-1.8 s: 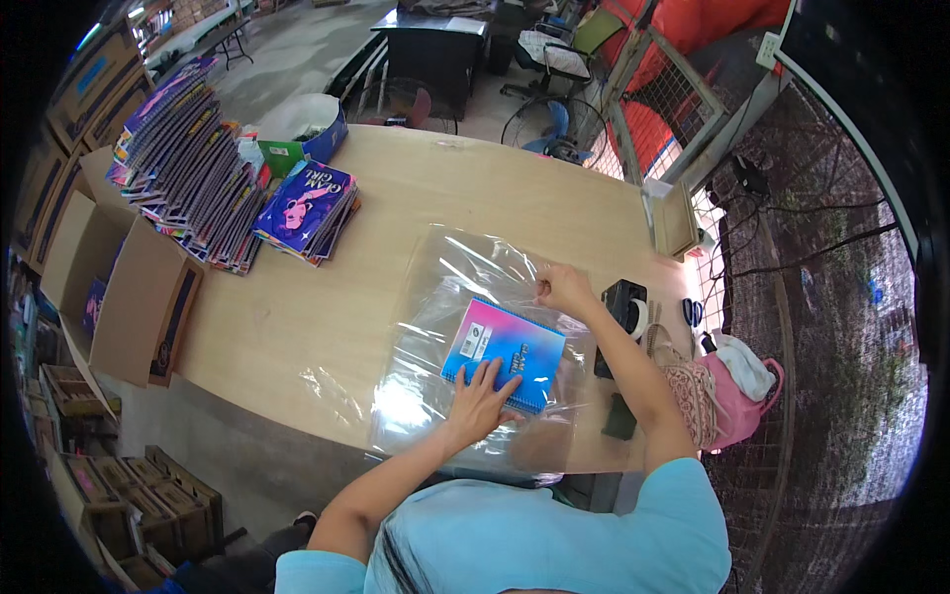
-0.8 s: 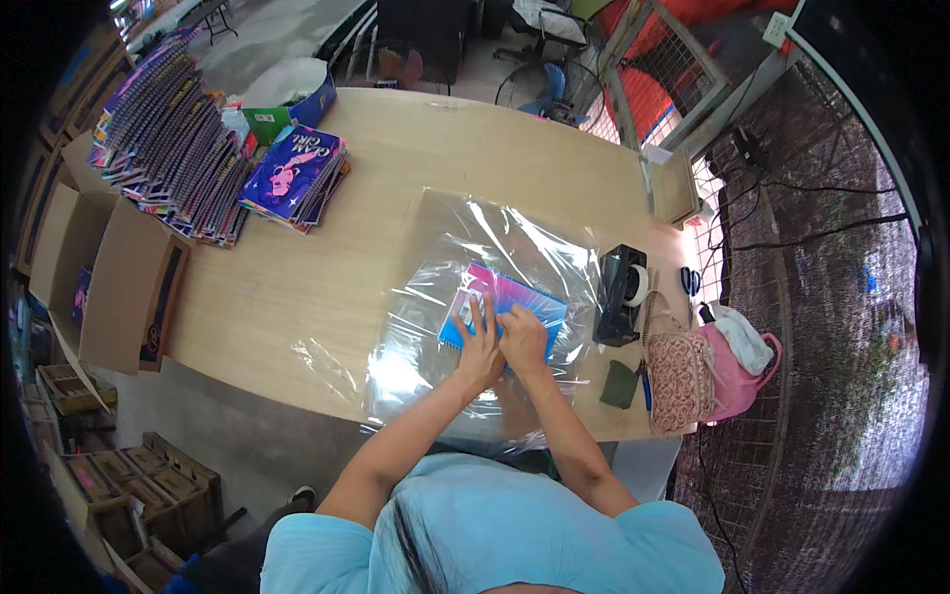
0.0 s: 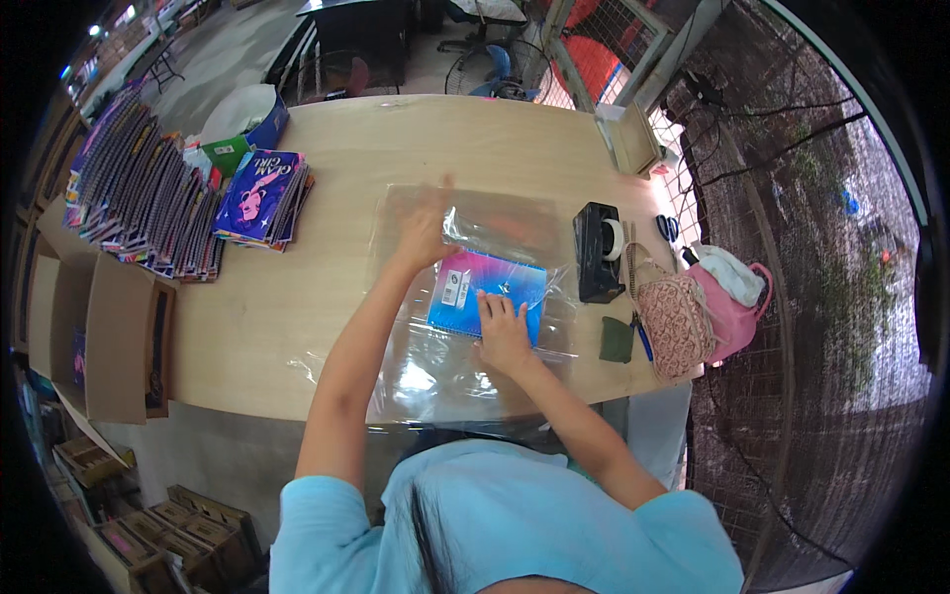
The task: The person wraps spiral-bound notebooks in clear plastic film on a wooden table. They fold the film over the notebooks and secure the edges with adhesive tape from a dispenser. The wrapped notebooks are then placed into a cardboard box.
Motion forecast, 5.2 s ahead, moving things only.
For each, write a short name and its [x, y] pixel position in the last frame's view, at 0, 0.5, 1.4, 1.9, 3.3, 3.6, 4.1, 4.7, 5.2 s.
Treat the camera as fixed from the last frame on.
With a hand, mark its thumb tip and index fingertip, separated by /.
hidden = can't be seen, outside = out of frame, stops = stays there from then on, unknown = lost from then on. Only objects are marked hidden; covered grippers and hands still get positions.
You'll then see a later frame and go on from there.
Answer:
stack of spiral notebooks: [488, 296] [492, 295] [483, 296] [480, 300] [498, 315] [488, 319] [511, 319] [495, 315] [506, 324]
clear plastic film sheet: [487, 287] [488, 295] [483, 296] [480, 300] [498, 312] [489, 316] [511, 315] [494, 310] [504, 321]
left hand: [457, 240]/[454, 188] [478, 343]/[479, 305] [478, 340]/[468, 307] [479, 344]/[469, 309] [488, 352]/[438, 310] [485, 343]/[451, 318] [460, 376]/[499, 331] [492, 394]/[529, 358] [479, 370]/[500, 321]
right hand: [481, 341]/[485, 293] [489, 348]/[486, 303] [615, 276]/[616, 281] [526, 298]/[524, 293] [519, 324]/[537, 293] [504, 347]/[514, 323] [589, 318]/[575, 310] [493, 312]/[517, 226] [485, 283]/[506, 224]

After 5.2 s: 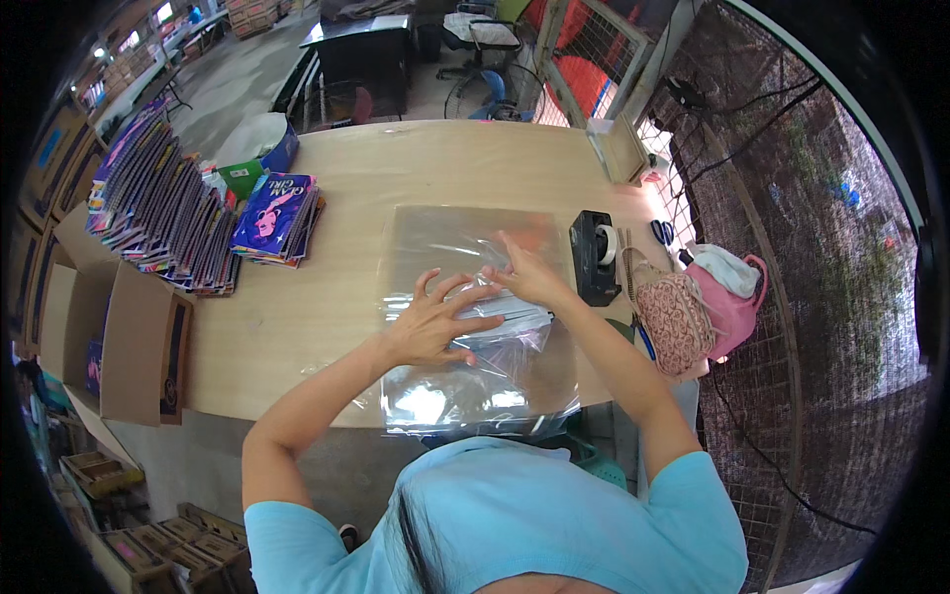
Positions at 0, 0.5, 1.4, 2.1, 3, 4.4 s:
stack of spiral notebooks: [502, 321] [500, 322] [498, 324] [500, 320] [506, 316] [506, 297]
clear plastic film sheet: [502, 321] [501, 322] [498, 324] [500, 320] [506, 319] [506, 294]
right hand: [482, 288]/[499, 234] [615, 278]/[617, 284] [490, 297]/[493, 218] [534, 322]/[538, 296] [529, 353]/[522, 319] [521, 303]/[530, 299]

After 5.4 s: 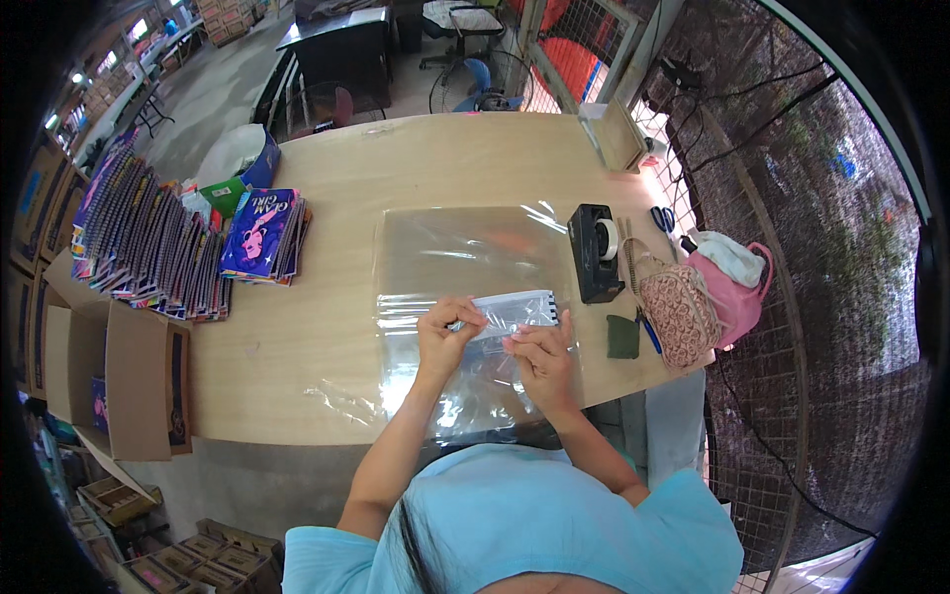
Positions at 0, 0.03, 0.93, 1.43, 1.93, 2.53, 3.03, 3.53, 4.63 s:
stack of spiral notebooks: [505, 316] [505, 318] [510, 317] [511, 313] [499, 313] [486, 345] [484, 341] [486, 337] [492, 346]
clear plastic film sheet: [505, 319] [505, 321] [510, 317] [510, 316] [511, 308] [486, 345] [484, 341] [486, 337] [492, 346]
left hand: [480, 328]/[482, 311] [480, 329]/[481, 306] [488, 341]/[496, 297] [494, 342]/[497, 298] [465, 343]/[428, 281] [449, 304]/[469, 269] [429, 377]/[457, 349] [419, 361]/[483, 358] [418, 374]/[483, 365]
right hand: [511, 352]/[504, 346] [512, 352]/[504, 346] [605, 294]/[601, 302] [511, 337]/[515, 349] [518, 361]/[509, 324] [530, 378]/[528, 358] [544, 388]/[542, 385] [517, 341]/[512, 331] [521, 343]/[515, 333]

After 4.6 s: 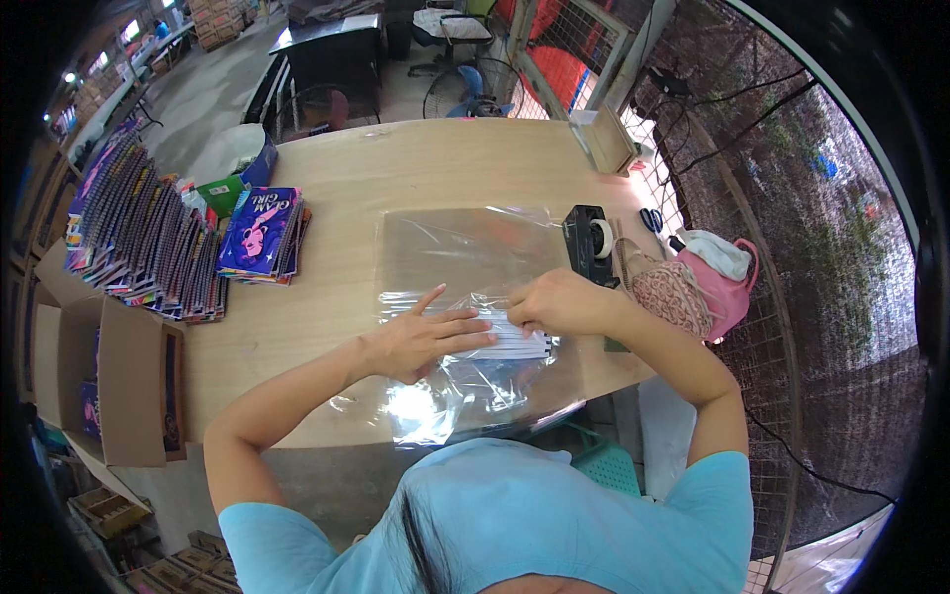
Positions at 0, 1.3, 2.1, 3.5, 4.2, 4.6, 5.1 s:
left hand: [427, 369]/[493, 356] [481, 386]/[502, 340] [454, 405]/[493, 346] [467, 391]/[505, 343] [465, 388]/[507, 344] stops
right hand: [530, 333]/[524, 324] [491, 319]/[497, 245] [608, 265]/[611, 273] [499, 327]/[506, 313] [546, 324]/[530, 302] [524, 326]/[526, 315] [518, 331]/[543, 318]

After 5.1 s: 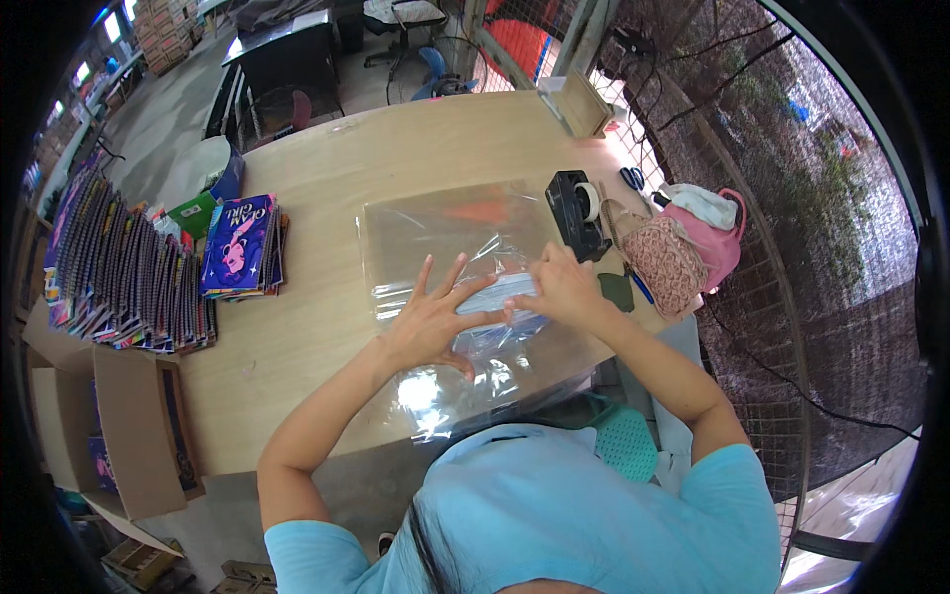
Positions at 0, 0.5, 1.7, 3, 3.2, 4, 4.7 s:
stack of spiral notebooks: [496, 310] [503, 312] [495, 299] [497, 285] [506, 282] [499, 280] [511, 306]
clear plastic film sheet: [496, 310] [503, 312] [494, 293] [497, 285] [506, 282] [499, 280] [511, 306]
left hand: [469, 371]/[504, 321] [498, 257]/[476, 214] [479, 293]/[459, 297] [484, 314]/[483, 260] [487, 314]/[483, 263] [487, 307]/[483, 259] [543, 356]/[560, 329]
right hand: [520, 305]/[543, 289] [620, 309]/[603, 263] [509, 281]/[520, 277] [531, 306]/[527, 287] [596, 229]/[599, 228] [552, 291]/[548, 304] [561, 272]/[518, 298]

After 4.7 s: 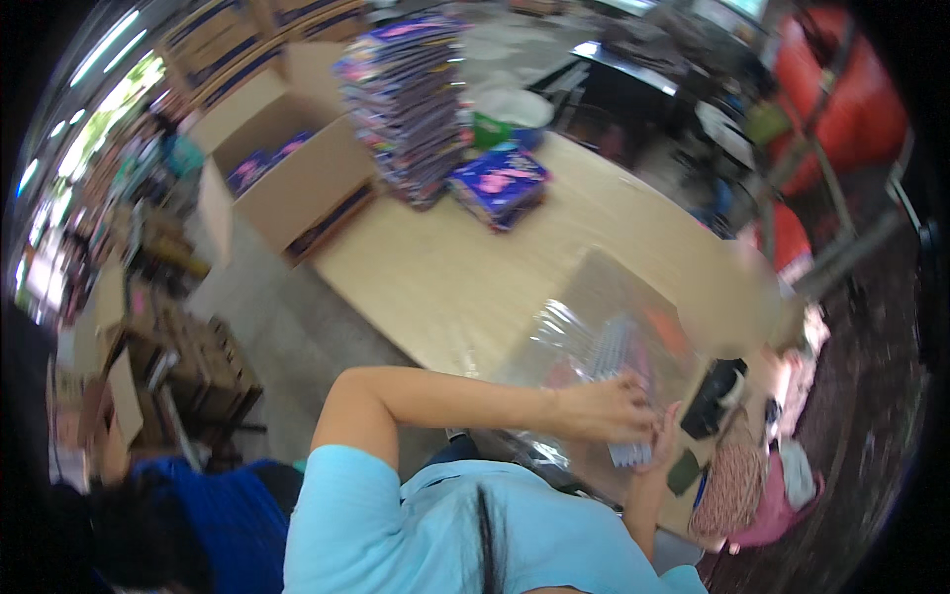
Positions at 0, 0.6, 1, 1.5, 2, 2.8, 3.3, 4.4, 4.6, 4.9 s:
stack of spiral notebooks: [623, 389] [275, 104] [269, 126] [282, 143] stops
clear plastic film sheet: [623, 389] [276, 102] [271, 126] [284, 144] [287, 140] [287, 140] [287, 140] hidden hidden hidden
stack of purple Glam Girl notebooks: [499, 181] [499, 181] [499, 181] [499, 181] [499, 181] [506, 189] [531, 225] [634, 370] [632, 376] [626, 380]
left hand: [611, 435]/[640, 427] [258, 216]/[232, 194] [265, 217]/[258, 220] [266, 227]/[258, 228] [386, 197]/[393, 177] [509, 181]/[494, 182] [505, 230]/[515, 203] [611, 385]/[608, 317] [602, 381]/[615, 335] [602, 398]/[601, 343]
right hand: [671, 405]/[630, 393] [281, 117]/[282, 67] [275, 121]/[273, 90] [284, 185]/[284, 151] [496, 161]/[505, 169] [525, 189]/[518, 195] [564, 264]/[560, 257] [629, 404]/[667, 374] [644, 408]/[650, 385] [633, 406]/[648, 396]

